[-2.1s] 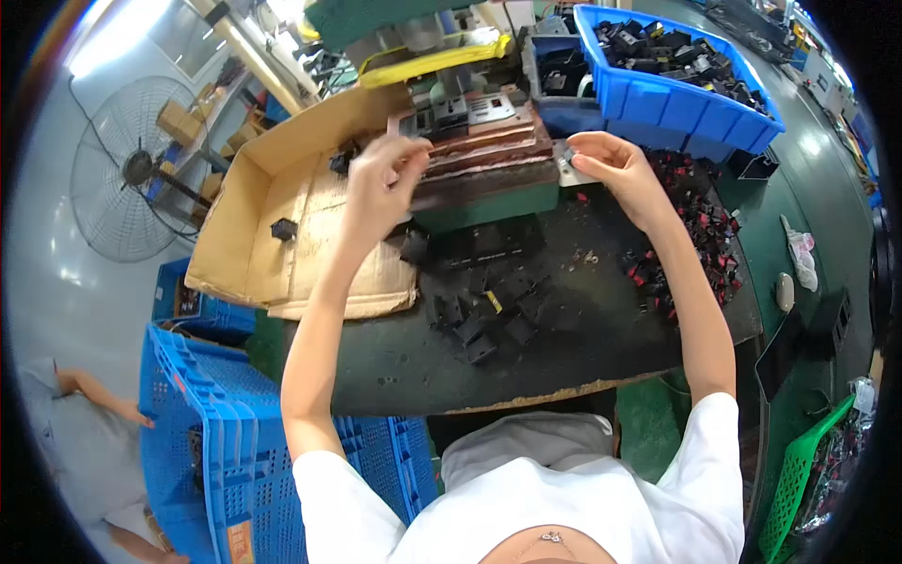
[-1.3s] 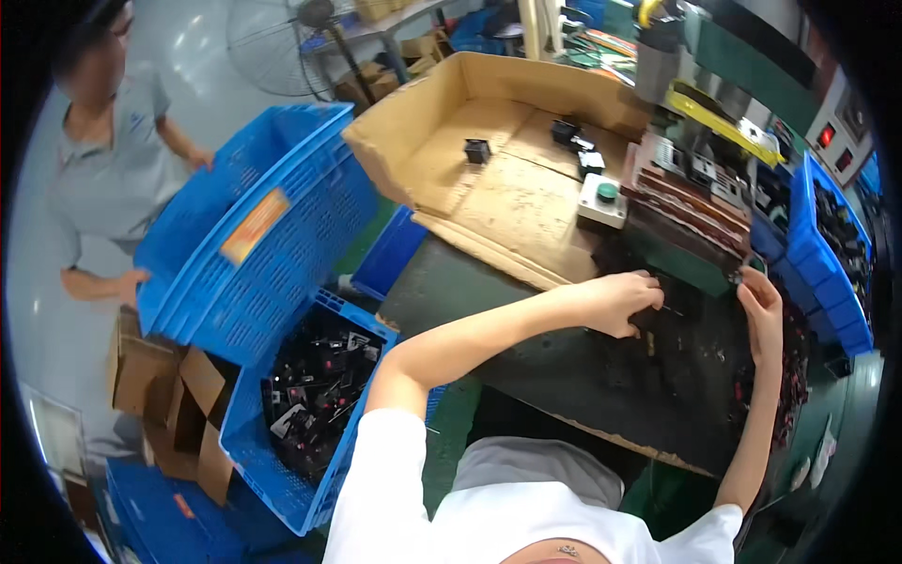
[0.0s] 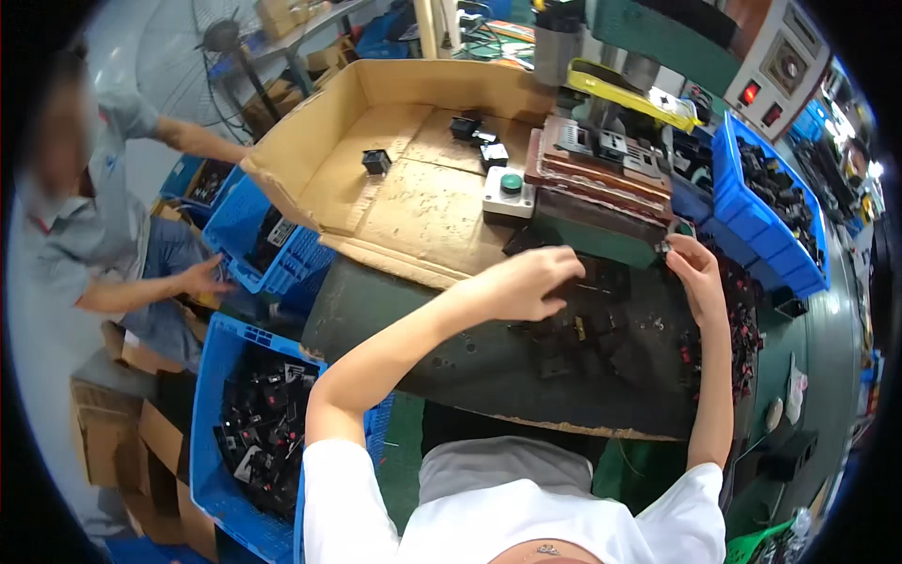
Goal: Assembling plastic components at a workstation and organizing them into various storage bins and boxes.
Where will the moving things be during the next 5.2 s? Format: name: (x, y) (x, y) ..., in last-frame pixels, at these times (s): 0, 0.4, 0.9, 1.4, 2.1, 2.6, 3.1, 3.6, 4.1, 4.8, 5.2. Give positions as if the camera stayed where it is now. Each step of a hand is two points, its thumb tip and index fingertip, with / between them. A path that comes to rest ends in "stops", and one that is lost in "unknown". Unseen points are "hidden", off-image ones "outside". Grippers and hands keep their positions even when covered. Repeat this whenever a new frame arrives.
red rocker switch: (662, 248) (664, 245) (659, 247) (662, 246) (661, 245) (659, 246) (659, 245) (654, 242) (658, 242) (654, 154) (653, 154)
small black socket: hidden (530, 188) (521, 183) (574, 129) (571, 127) (576, 129) (585, 131) stops
left hand: (560, 302)/(580, 275) (531, 206)/(529, 176) (518, 197)/(514, 176) (572, 130)/(570, 113) (567, 128)/(570, 116) (570, 133)/(574, 116) (575, 136)/(577, 119) (504, 193)/(510, 175) (504, 202)/(509, 182) (510, 206)/(510, 185) (511, 205)/(513, 185)
right hand: (670, 253)/(667, 236) (671, 257)/(671, 238) (659, 258)/(672, 233) (661, 257)/(672, 234) (660, 258)/(671, 233) (660, 258)/(671, 233) (660, 258)/(673, 226) (664, 256)/(668, 229) (654, 255)/(668, 227) (656, 158)/(660, 152) (658, 162)/(655, 153)

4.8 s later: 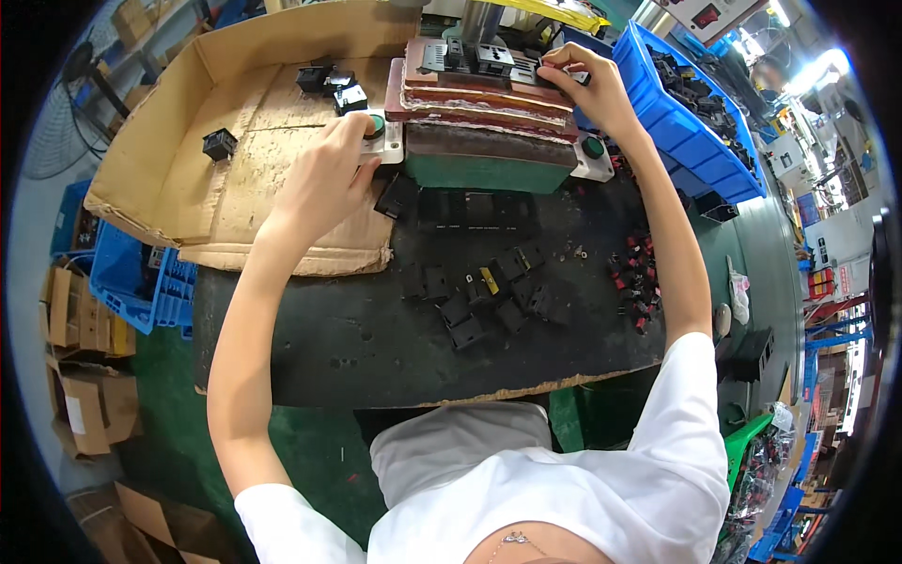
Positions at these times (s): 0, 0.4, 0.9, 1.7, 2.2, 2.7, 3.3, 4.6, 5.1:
black faceplate panel with cutouts: (486, 63) (486, 63) (486, 63) (470, 63) (460, 62) (449, 136) (484, 183) (484, 174) (480, 166)
red rocker switch: (541, 66) (540, 67) (537, 70) hidden hidden hidden (545, 171) (543, 162) (544, 162)
small black socket: (452, 55) (452, 55) (452, 55) hidden hidden hidden (419, 169) (425, 168) (420, 156)
left hand: (371, 156)/(365, 132) (372, 156)/(369, 131) (368, 153)/(366, 136) (368, 149)/(363, 124) (358, 127)/(337, 85) (397, 149)/(400, 126) (431, 187)/(445, 152) (411, 145)/(440, 147) (389, 184)/(434, 147)
right hand: (544, 70)/(549, 63) (547, 74)/(543, 64) (597, 157)/(605, 161) (596, 148)/(596, 149) (477, 79)/(474, 47) (474, 166)/(455, 118) (550, 192)/(558, 168) (570, 181)/(554, 193) (564, 181)/(554, 187)

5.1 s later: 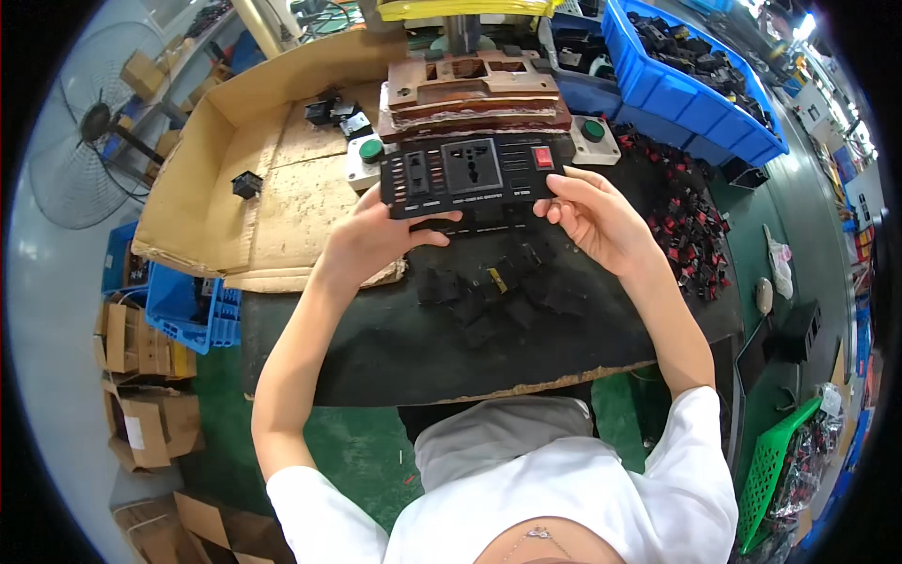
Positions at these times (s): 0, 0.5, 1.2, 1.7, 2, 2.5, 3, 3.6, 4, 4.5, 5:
black faceplate panel with cutouts: (472, 173) (432, 225) (226, 381) hidden hidden hidden hidden hidden hidden hidden hidden
red rocker switch: (541, 157) (507, 202) hidden hidden hidden hidden hidden hidden hidden hidden hidden
small black socket: (416, 173) (371, 230) hidden hidden hidden hidden hidden hidden hidden hidden hidden
black faceplate panel with cutouts: (483, 212) (483, 212) (483, 212) (483, 212) (483, 212) (476, 215) (473, 180) (451, 72) (473, 73) stops
square black universal socket: (247, 185) (247, 185) (247, 185) (247, 185) (247, 185) (249, 183) (263, 186) (276, 188) (269, 178) (443, 65) (459, 68)
left hand: (384, 205)/(425, 163) (411, 233)/(422, 186) (221, 388)/(225, 384) (166, 323)/(176, 317) (149, 267)/(158, 254) (237, 210)/(234, 179) (266, 202)/(255, 188) (280, 199)/(263, 170) (279, 191)/(258, 165) (432, 82)/(436, 42) (449, 72)/(459, 49)
right hand: (557, 173)/(547, 182) (521, 225)/(506, 229) (538, 176)/(521, 189) (535, 188)/(521, 200) (529, 296)/(519, 261) (507, 239)/(504, 220) (509, 197)/(505, 189) (472, 82)/(471, 67) (560, 97)/(560, 82) (640, 154)/(643, 151) (651, 149)/(652, 145)

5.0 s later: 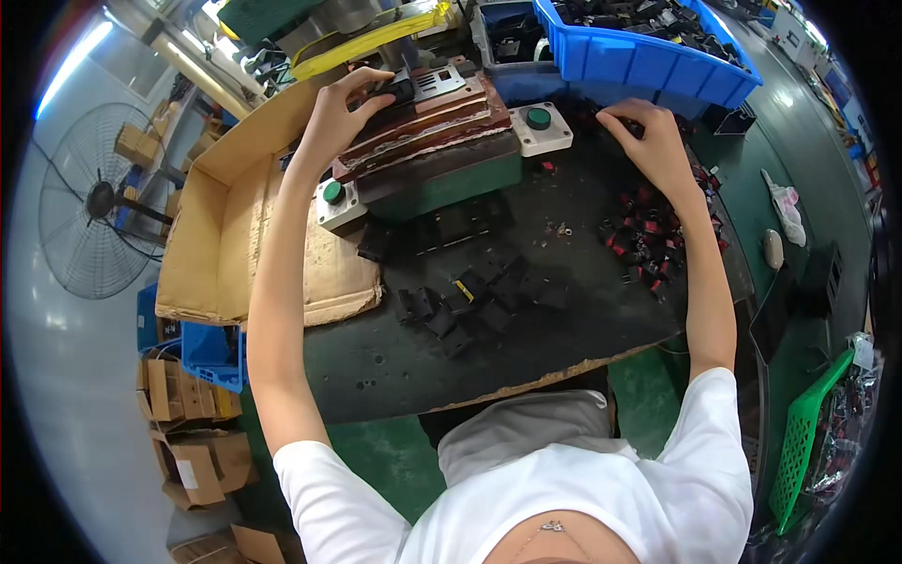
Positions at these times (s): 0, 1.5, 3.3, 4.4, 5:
small black socket: hidden (442, 282) (365, 98) (367, 107) (367, 107)
red rocker switch: hidden hidden (575, 145) (563, 145) (519, 157)
left hand: (388, 99)/(391, 74) (457, 295)/(460, 258) (360, 106)/(356, 94) (334, 150)/(318, 122) (339, 205)/(328, 179)
right hand: (607, 118)/(609, 113) (611, 178)/(603, 162) (579, 152)/(570, 137) (577, 142)/(558, 113) (533, 161)/(528, 126)

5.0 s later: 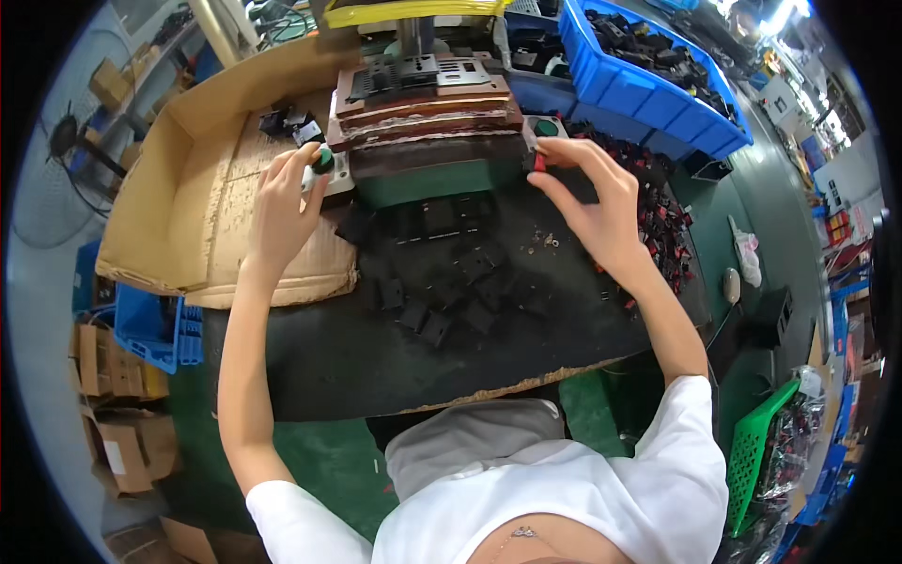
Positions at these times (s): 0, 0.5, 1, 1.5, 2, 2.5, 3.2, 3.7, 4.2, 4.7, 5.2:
black faceplate panel with cutouts: (419, 76) (419, 76) (419, 76) (419, 76) (419, 76) (419, 76) (419, 76) (419, 76) (401, 76) (405, 189) (434, 214)
square black universal socket: (417, 68) (417, 68) (417, 68) (417, 68) (417, 68) (417, 68) (417, 68) (417, 68) (424, 106) (431, 150) (439, 197)
small black socket: (379, 78) (379, 78) (379, 78) (379, 78) (379, 78) (379, 78) hidden hidden hidden (375, 195) (383, 208)
red rocker switch: (537, 162) (480, 60) (475, 62) (473, 64) (473, 64) (473, 64) (473, 64) (473, 64) (483, 100) (495, 144) (506, 194)
left hand: (320, 176)/(316, 145) (326, 178)/(319, 146) (328, 178)/(320, 146) (329, 178)/(321, 151) (324, 170)/(321, 157) (320, 166)/(316, 162) (328, 162)/(318, 158) (287, 151)/(267, 122) (288, 160)/(282, 137) (391, 216)/(386, 186) (389, 222)/(391, 195)
right hand: (545, 170)/(552, 136) (489, 63)/(488, 49) (483, 61)/(486, 53) (528, 63)/(527, 57) (551, 134)/(565, 140) (550, 133)/(559, 138) (553, 134)/(558, 137) (549, 127)/(562, 126) (415, 89)/(403, 59) (435, 215)/(394, 171) (490, 216)/(486, 165)

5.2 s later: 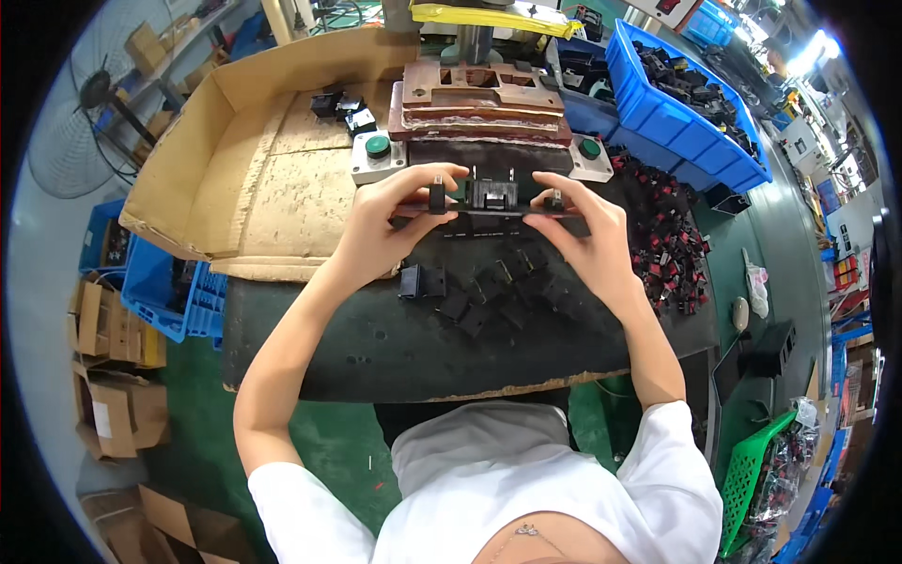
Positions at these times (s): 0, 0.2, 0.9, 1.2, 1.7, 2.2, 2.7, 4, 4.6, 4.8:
black faceplate panel with cutouts: (489, 210) (488, 214) (485, 212) (475, 204) (485, 212) (485, 209) (488, 210) (484, 212) (495, 207) (508, 225)
square black universal socket: (492, 196) (490, 201) (481, 200) (471, 189) (482, 197) (481, 195) (486, 196) (481, 197) (489, 195) (503, 218)
small black socket: (437, 199) (431, 202) (418, 200) (411, 196) (421, 210) (419, 208) (425, 209) (416, 210) (427, 204) (448, 220)
red rocker switch: (552, 202) (554, 208) (547, 206) (539, 192) (547, 195) (546, 194) (549, 195) (543, 194) (550, 190) (571, 218)
left hand: (445, 212)/(453, 187) (439, 215)/(452, 187) (435, 215)/(445, 185) (432, 213)/(438, 184) (440, 219)/(444, 194) (442, 221)/(446, 196) (444, 221)/(448, 197) (431, 214)/(445, 190) (434, 216)/(448, 177) (416, 181)/(454, 165)
right hand: (538, 219)/(542, 172) (538, 225)/(550, 165) (547, 224)/(560, 202) (549, 214)/(556, 195) (554, 212)/(574, 197) (554, 212)/(575, 199) (554, 210)/(577, 197) (546, 212)/(564, 206) (556, 206)/(571, 190) (573, 195)/(573, 204)

